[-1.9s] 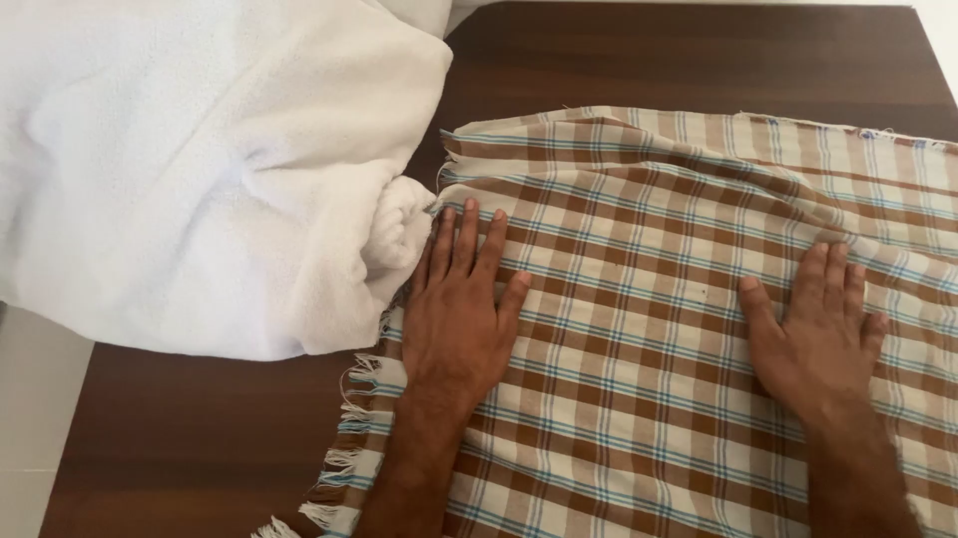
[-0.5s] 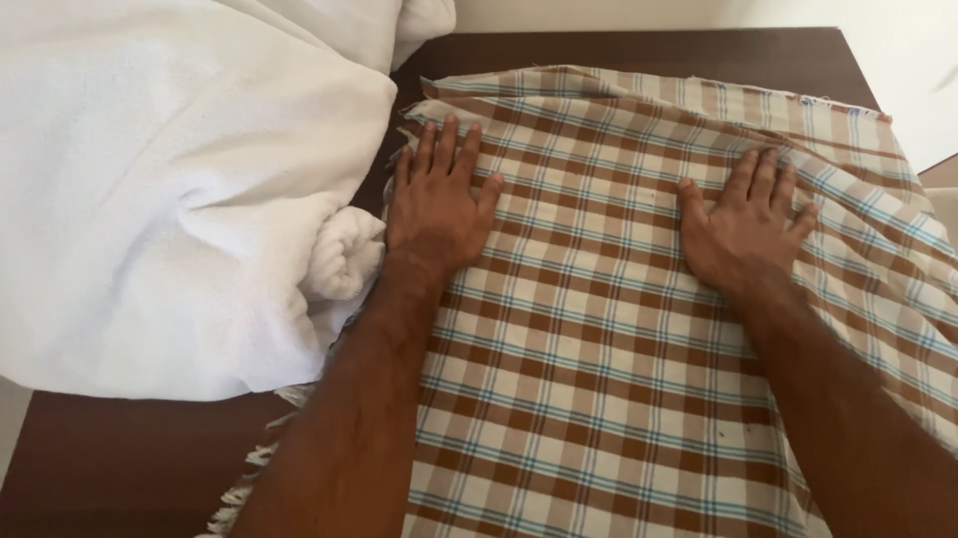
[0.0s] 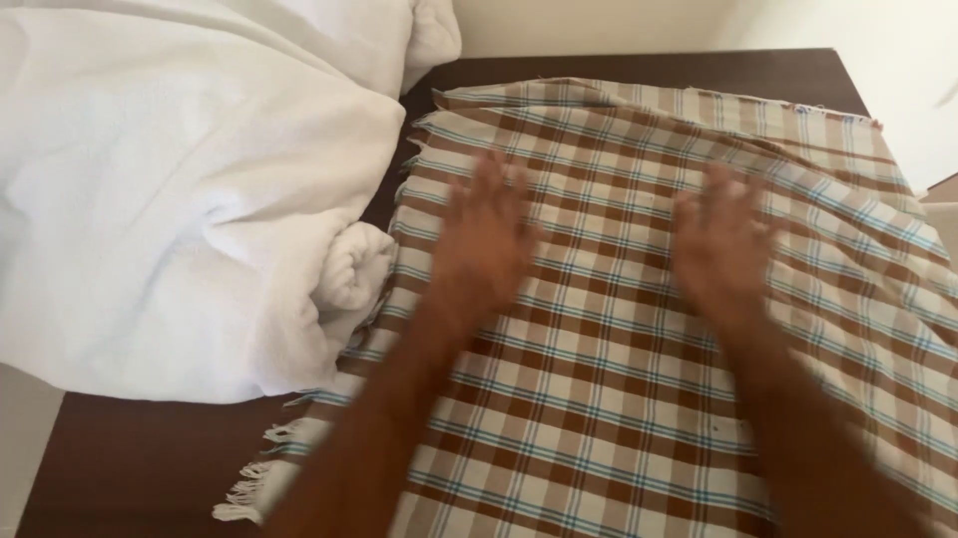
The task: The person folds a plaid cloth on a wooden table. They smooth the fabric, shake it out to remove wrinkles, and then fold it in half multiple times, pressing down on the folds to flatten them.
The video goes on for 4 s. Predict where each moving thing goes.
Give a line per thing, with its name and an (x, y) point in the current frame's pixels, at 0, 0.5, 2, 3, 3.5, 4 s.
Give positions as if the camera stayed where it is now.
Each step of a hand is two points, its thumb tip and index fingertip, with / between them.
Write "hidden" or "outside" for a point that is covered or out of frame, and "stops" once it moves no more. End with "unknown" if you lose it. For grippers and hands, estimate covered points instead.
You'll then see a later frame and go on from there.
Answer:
left hand: (539, 223)/(516, 162) (476, 285)/(450, 230) (476, 331)/(432, 278) (469, 331)/(433, 278) (472, 329)/(436, 271) (458, 325)/(426, 272)
right hand: (684, 192)/(715, 166) (616, 308)/(665, 259) (662, 321)/(723, 282) (612, 306)/(659, 260) (626, 300)/(674, 261) (505, 318)/(543, 264)

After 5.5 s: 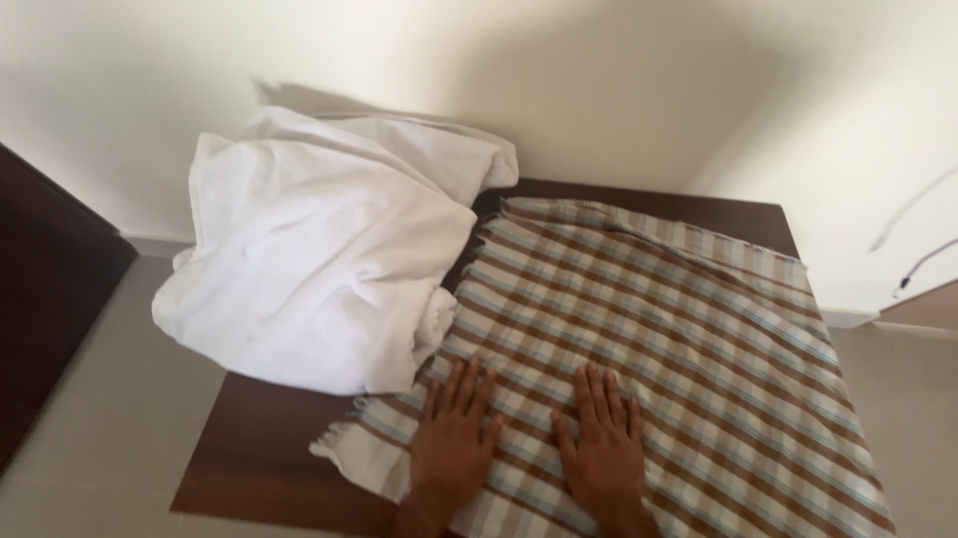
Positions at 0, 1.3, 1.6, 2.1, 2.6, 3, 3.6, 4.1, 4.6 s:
left hand: (502, 418)/(490, 369) (475, 424)/(464, 378) (528, 432)/(516, 383) (480, 429)/(475, 379) (532, 469)/(514, 417) (498, 449)/(487, 398) (488, 425)/(478, 378) (538, 424)/(529, 375) (506, 413)/(490, 364)
right hand: (557, 413)/(584, 370) (603, 424)/(637, 394) (552, 457)/(577, 408) (638, 445)/(666, 403) (545, 496)/(580, 436) (588, 476)/(615, 426) (661, 433)/(701, 400) (602, 438)/(626, 392) (689, 428)/(718, 391)

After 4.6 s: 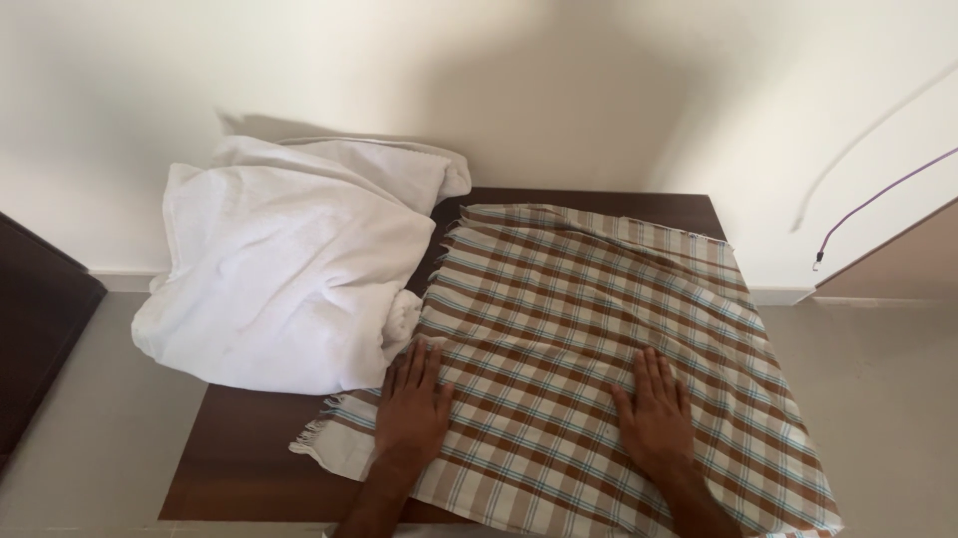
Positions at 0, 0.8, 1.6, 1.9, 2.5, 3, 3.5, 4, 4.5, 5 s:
brown plaid cloth: (579, 368) (579, 368) (600, 375) (597, 375) (593, 371) (587, 367) (571, 364) (536, 338) (567, 347) (561, 352)
left hand: (449, 384)/(434, 341) (449, 396)/(430, 355) (529, 382)/(516, 338) (510, 379)/(496, 336) (478, 374)/(456, 330) (510, 386)/(501, 342) (513, 366)/(497, 323) (549, 367)/(532, 329) (506, 355)/(489, 307) (553, 371)/(543, 330)
right hand: (616, 387)/(641, 354) (728, 446)/(771, 431) (863, 511)/(832, 511) (799, 530)/(846, 515) (817, 414)/(813, 415) (697, 409)/(728, 377) (648, 359)/(672, 324) (566, 317)/(583, 287) (694, 401)/(727, 379) (618, 384)/(644, 336)

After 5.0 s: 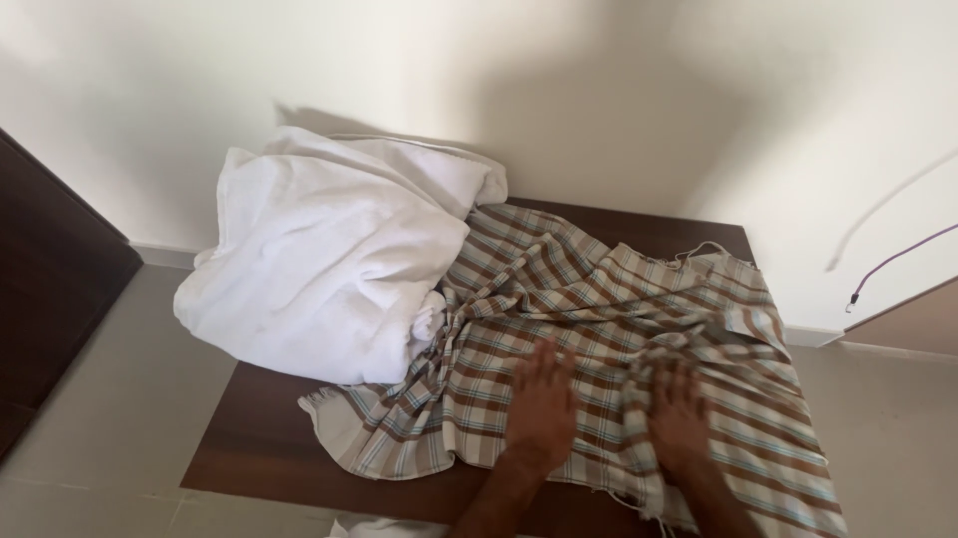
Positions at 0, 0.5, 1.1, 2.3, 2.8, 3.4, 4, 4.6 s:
brown plaid cloth: (591, 366) (566, 354) (580, 362) (622, 403) (663, 379) (601, 375) (594, 387) (602, 401)
left hand: (575, 387)/(567, 346) (576, 371)/(560, 329) (563, 408)/(550, 359) (556, 448)/(540, 399) outside/(654, 488) (444, 393)/(488, 381) (383, 398)/(379, 391) (401, 435)/(379, 436)
right hand: (635, 408)/(664, 362) (549, 387)/(550, 343) (694, 439)/(712, 412) outside (726, 401)/(690, 364) (576, 491)/(588, 453) (550, 375)/(547, 367) (452, 399)/(454, 377)

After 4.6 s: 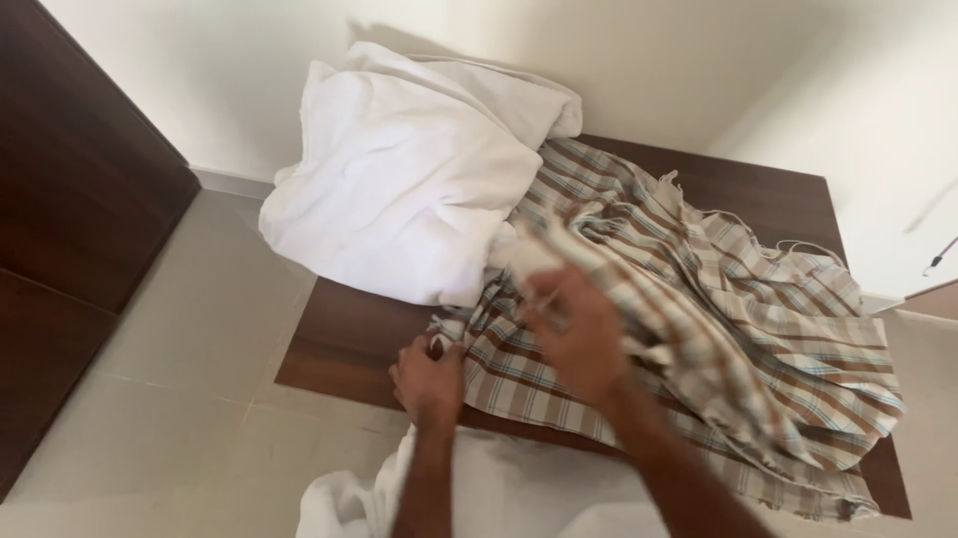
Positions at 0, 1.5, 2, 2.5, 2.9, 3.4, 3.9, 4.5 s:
brown plaid cloth: (666, 329) (705, 365) (715, 369) (728, 388) (738, 393) (743, 393) (739, 378) (743, 345)
left hand: (463, 349)/(442, 350) (585, 381)/(558, 340) (616, 416)/(587, 358) (624, 423)/(597, 357) (609, 436)/(613, 365) (650, 437)/(628, 448) (634, 367)/(633, 390) (389, 114)/(433, 139)
right hand: (526, 310)/(529, 291) (604, 402)/(601, 370) (638, 422)/(629, 399) (634, 438)/(634, 408) (635, 434)/(639, 413) (641, 435)/(644, 411) (642, 412)/(644, 388) (830, 454)/(828, 402)

